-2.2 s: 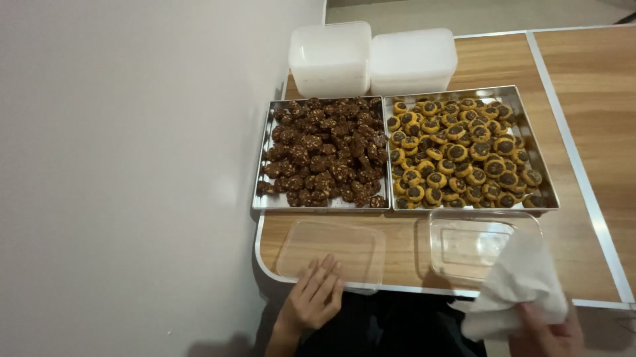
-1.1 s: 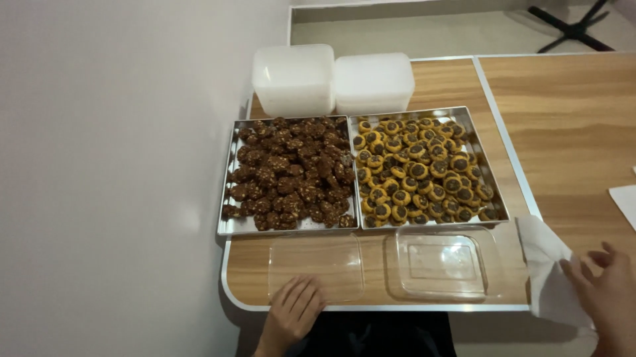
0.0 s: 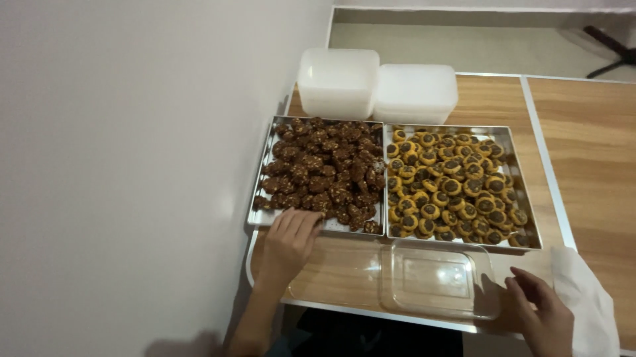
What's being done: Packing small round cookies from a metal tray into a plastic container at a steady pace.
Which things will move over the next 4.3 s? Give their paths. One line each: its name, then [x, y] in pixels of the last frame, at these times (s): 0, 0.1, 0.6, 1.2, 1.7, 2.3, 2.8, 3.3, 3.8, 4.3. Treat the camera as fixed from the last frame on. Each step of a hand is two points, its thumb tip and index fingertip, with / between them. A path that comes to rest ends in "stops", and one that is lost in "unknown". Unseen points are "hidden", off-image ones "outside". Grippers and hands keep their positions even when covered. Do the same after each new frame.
round yellow chocolate-centred cookie: hidden hidden hidden [431, 209] [432, 209] [438, 207] [409, 257] [405, 254] stops
left hand: [322, 225]/[320, 217] [323, 232]/[321, 223] [285, 241]/[284, 235] [290, 241]/[289, 234] stops
right hand: [511, 285]/[513, 272] [524, 284]/[530, 272] [478, 235]/[477, 215] [431, 222]/[432, 192] [430, 222]/[427, 199] [430, 233]/[433, 191] [404, 274]/[407, 242] [403, 271]/[404, 242] [408, 266]/[406, 245] [451, 251]/[453, 225]

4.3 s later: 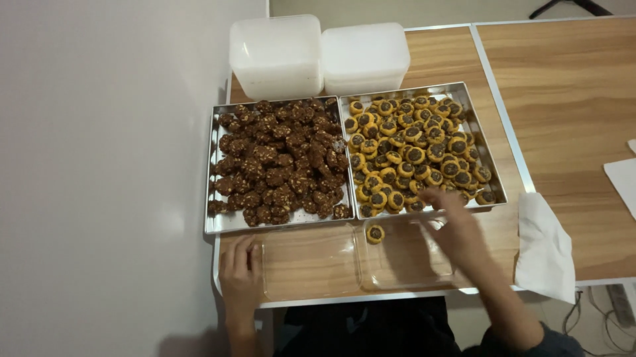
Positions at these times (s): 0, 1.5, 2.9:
right hand: [422, 222]/[420, 197] [484, 190]/[501, 174] [588, 219]/[620, 191]

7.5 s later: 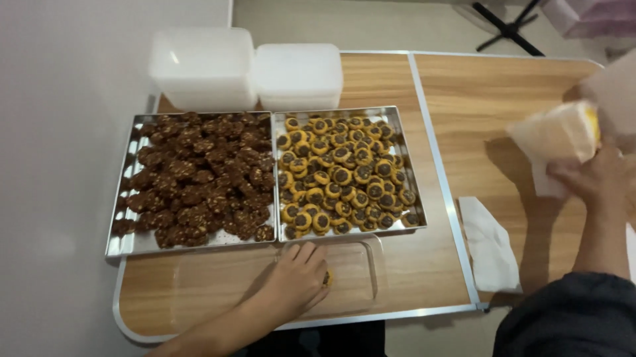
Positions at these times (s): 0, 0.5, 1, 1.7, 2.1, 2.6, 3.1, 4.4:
soft pack of tissues: [558, 134] [593, 176] [621, 212] [616, 171] [618, 174] [601, 191] [601, 191] hidden
flat white napkin: [546, 179] [567, 197] [584, 210] hidden hidden hidden hidden hidden
left hand: [330, 290]/[318, 266] [329, 290]/[320, 266] [326, 292]/[317, 269] [329, 291]/[320, 267] [323, 291]/[321, 271] [312, 277]/[317, 271] [301, 257]/[313, 257] [301, 268]/[320, 252]

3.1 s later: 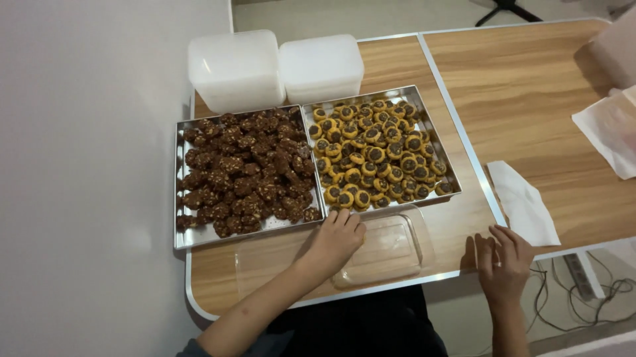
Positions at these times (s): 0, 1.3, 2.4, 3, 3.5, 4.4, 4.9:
round yellow chocolate-centred cookie: hidden [346, 199] [346, 199] [346, 199] [350, 196] [386, 226] [385, 227]
left hand: [343, 231]/[355, 230] [343, 242]/[359, 226] [330, 251]/[347, 234] [222, 265]/[221, 253] stops
right hand: [491, 238]/[492, 229] [454, 236]/[453, 228] [380, 249]/[366, 230] [357, 208]/[350, 186] [350, 207]/[342, 185] [384, 234]/[398, 231] [387, 238]/[393, 230]

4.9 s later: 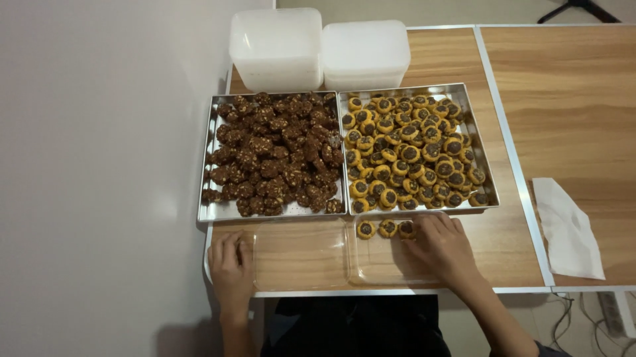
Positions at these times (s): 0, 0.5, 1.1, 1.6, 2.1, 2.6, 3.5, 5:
round yellow chocolate-centred cookie: [444, 169] [444, 169] [444, 169] [444, 169] [446, 168] [451, 197] [426, 228] [424, 227]
left hand: [242, 244]/[241, 234] [241, 244]/[241, 234] [241, 244]/[241, 235] [240, 245]/[240, 234] [240, 244]/[239, 234] [238, 245]/[238, 235] [238, 245]/[238, 235] [395, 250]/[388, 232]
right hand: [407, 241]/[415, 233] [407, 238]/[416, 233] [408, 237]/[417, 232] [453, 177]/[463, 165] [443, 180]/[453, 164] [448, 211]/[456, 195] [427, 238]/[432, 230] [416, 247]/[419, 225]

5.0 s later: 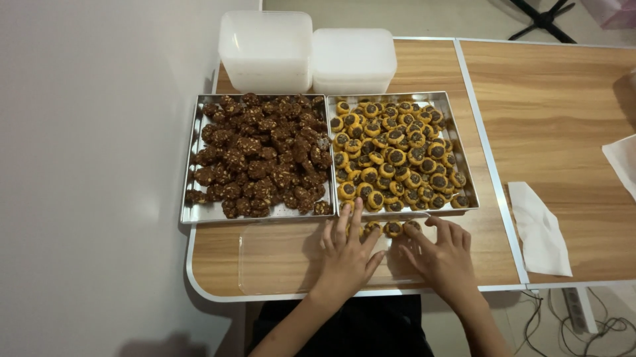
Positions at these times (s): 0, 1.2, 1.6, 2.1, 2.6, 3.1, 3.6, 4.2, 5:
round yellow chocolate-centred cookie: hidden hidden hidden hidden hidden [433, 149] [433, 149] [425, 153] [360, 252]
left hand: [384, 251]/[378, 233] [383, 251]/[374, 236] [384, 251]/[375, 232] [382, 251]/[373, 231] [368, 248]/[355, 240] [309, 245]/[305, 218] [207, 249]/[204, 239] stops
right hand: [404, 248]/[407, 226] [412, 248]/[417, 230] [399, 250]/[401, 230] [401, 250]/[402, 232] [413, 248]/[418, 232] [443, 208]/[455, 180] [413, 163]/[425, 135] [413, 162]/[426, 156] [361, 266]/[360, 250]

